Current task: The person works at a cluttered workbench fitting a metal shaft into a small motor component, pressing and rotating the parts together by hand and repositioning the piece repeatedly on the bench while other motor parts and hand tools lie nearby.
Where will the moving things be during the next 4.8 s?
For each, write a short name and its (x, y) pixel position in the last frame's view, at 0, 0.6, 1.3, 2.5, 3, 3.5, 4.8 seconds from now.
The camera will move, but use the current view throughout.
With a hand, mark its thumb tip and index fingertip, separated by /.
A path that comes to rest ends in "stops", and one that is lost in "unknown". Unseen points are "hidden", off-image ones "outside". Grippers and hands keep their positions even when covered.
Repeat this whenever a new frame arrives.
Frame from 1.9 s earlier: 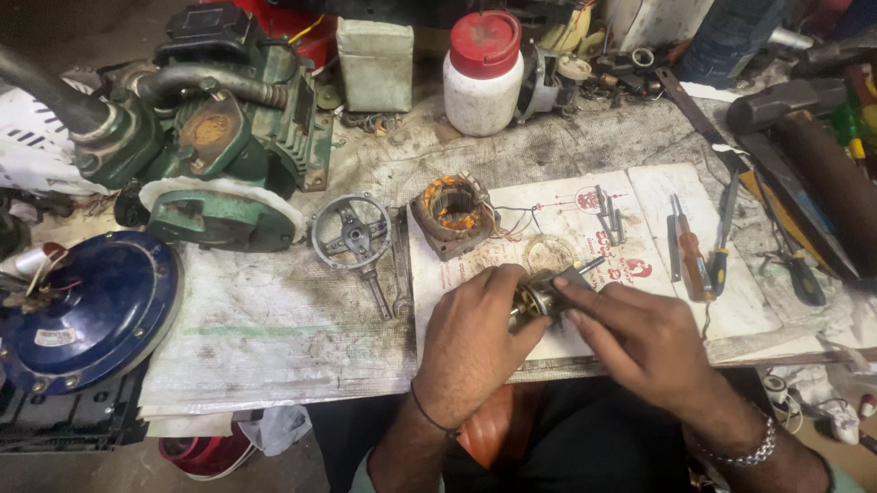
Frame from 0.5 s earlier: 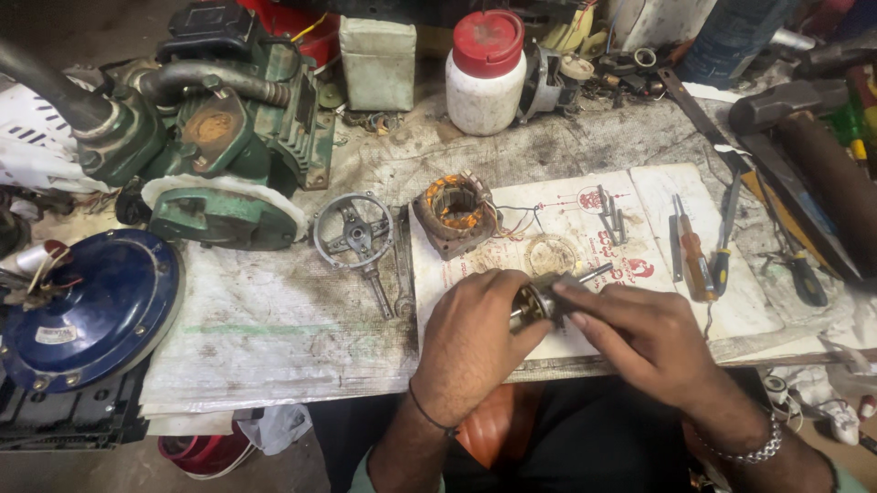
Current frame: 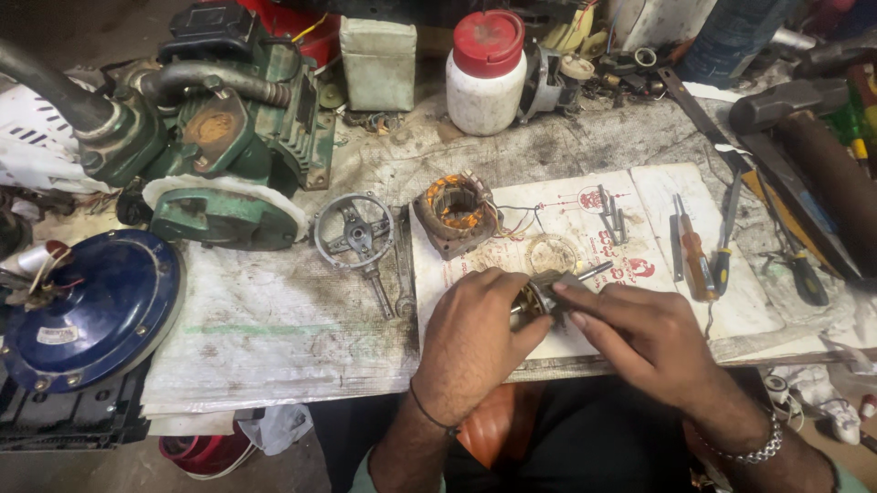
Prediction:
right hand: (586, 320)/(566, 283) (579, 332)/(555, 294) (578, 333)/(555, 293) (575, 333)/(556, 290) (579, 335)/(559, 290) (579, 339)/(560, 293) (557, 322)/(542, 277)

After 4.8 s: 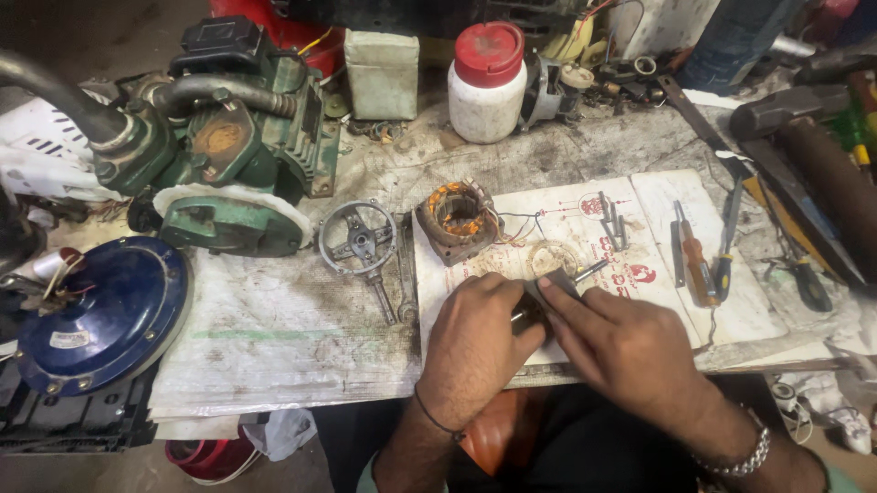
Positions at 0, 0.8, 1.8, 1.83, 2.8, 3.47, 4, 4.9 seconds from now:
right hand: (560, 328)/(544, 283) (566, 328)/(553, 284) (563, 344)/(539, 301) (566, 338)/(544, 295) (566, 333)/(548, 291) (569, 328)/(549, 287) (574, 325)/(554, 281) (563, 339)/(540, 298)

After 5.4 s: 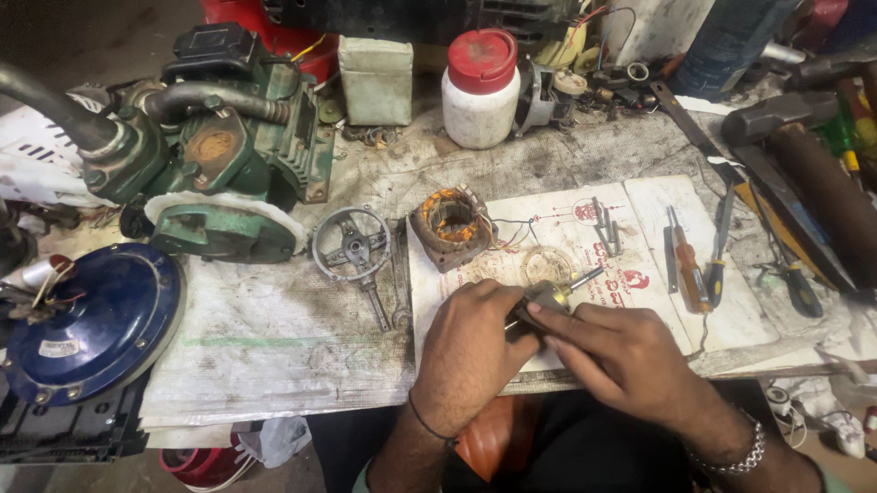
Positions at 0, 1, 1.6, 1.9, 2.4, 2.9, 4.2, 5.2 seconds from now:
small dark piece of sandpaper: (536, 308) (543, 298) (554, 290) (551, 292) (551, 291) (551, 291) (550, 292) (536, 304)
right hand: (555, 347)/(532, 306) (561, 337)/(541, 293) (565, 328)/(549, 284) (565, 330)/(547, 285) (565, 328)/(548, 284) (567, 328)/(550, 284) (564, 333)/(547, 284) (555, 342)/(532, 299)

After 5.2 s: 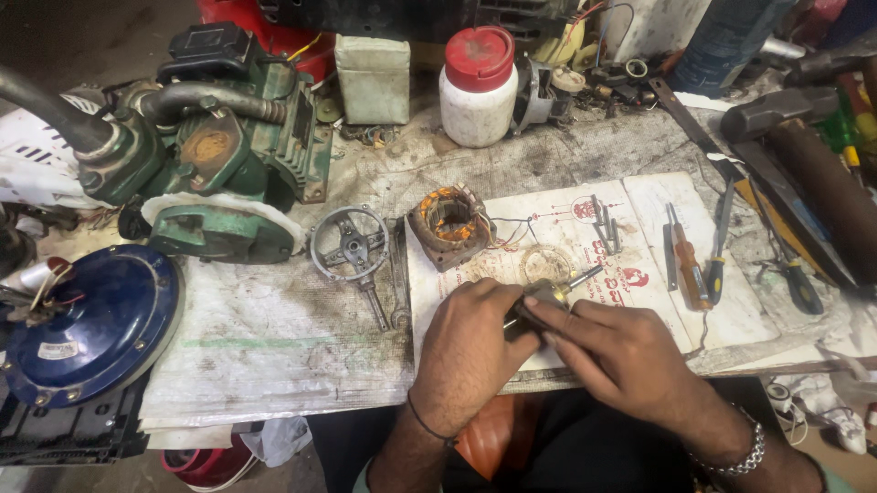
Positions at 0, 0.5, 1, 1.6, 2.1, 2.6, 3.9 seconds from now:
small dark piece of sandpaper: (536, 303) (534, 304) (533, 305) (549, 290) stops
right hand: (555, 340)/(532, 298) (555, 345)/(529, 303) (555, 344)/(530, 301) (563, 329)/(545, 282) stops

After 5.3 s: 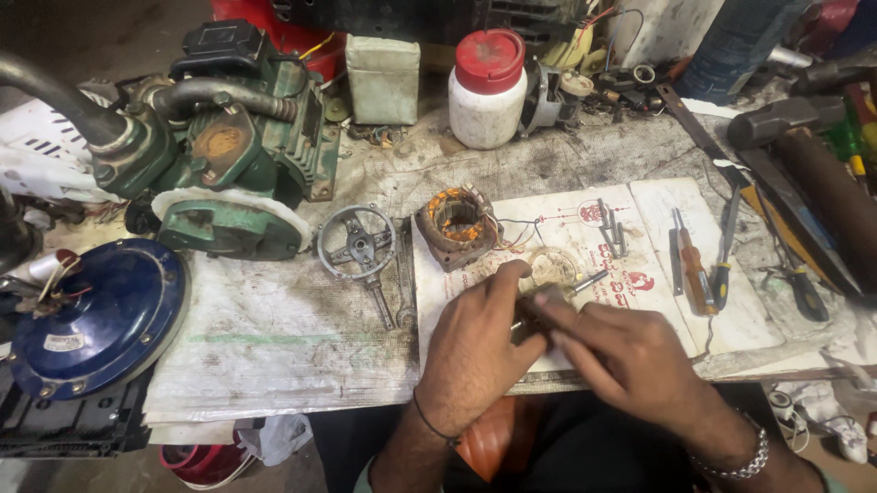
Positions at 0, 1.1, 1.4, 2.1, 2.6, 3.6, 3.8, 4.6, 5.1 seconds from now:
small dark piece of sandpaper: (543, 301) (538, 312) (540, 309) (549, 324) (546, 329) (547, 325) (549, 318) (568, 301) (573, 304)
left hand: (539, 336)/(520, 265) (541, 338)/(518, 254) (538, 343)/(520, 256) (541, 355)/(524, 270) (536, 355)/(524, 268) (540, 352)/(525, 265) (545, 352)/(526, 267) (552, 347)/(525, 264) (550, 343)/(523, 264)
right hand: (564, 339)/(543, 297) (559, 350)/(534, 307) (560, 346)/(537, 304) (567, 369)/(544, 319) (566, 374)/(539, 319) (569, 371)/(537, 317) (571, 363)/(547, 310) (585, 346)/(563, 292) (591, 344)/(569, 300)

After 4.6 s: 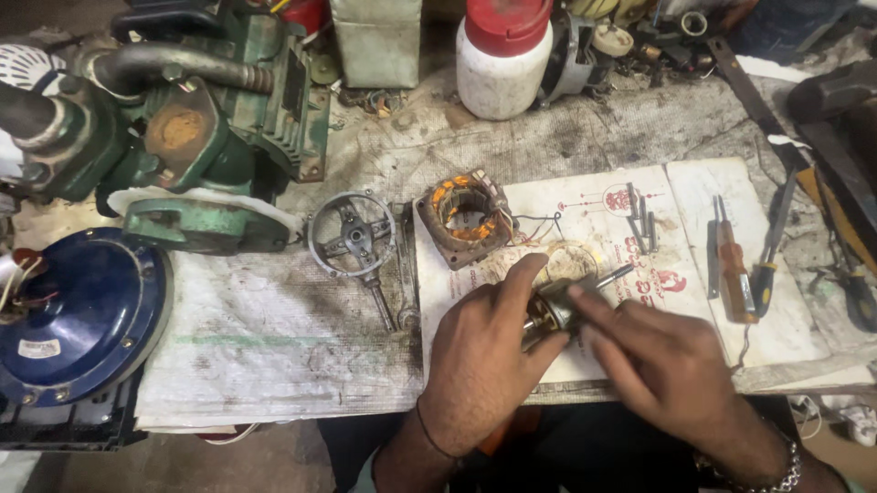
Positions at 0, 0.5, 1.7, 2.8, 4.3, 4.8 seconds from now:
metal motor rotor with shaft: (555, 305) (554, 305) (555, 294) stops
small dark piece of sandpaper: (582, 292) (587, 294) (563, 318) (567, 298) (568, 276) (565, 281)
left hand: (563, 343)/(538, 254) (562, 339)/(536, 254) (548, 334)/(537, 278) (552, 320)/(536, 277) (550, 322)/(525, 277) (550, 326)/(528, 281)
right hand: (598, 338)/(578, 283) (604, 336)/(584, 291) (584, 361)/(561, 315) (575, 341)/(563, 293) (572, 319)/(564, 271) (568, 327)/(558, 276)

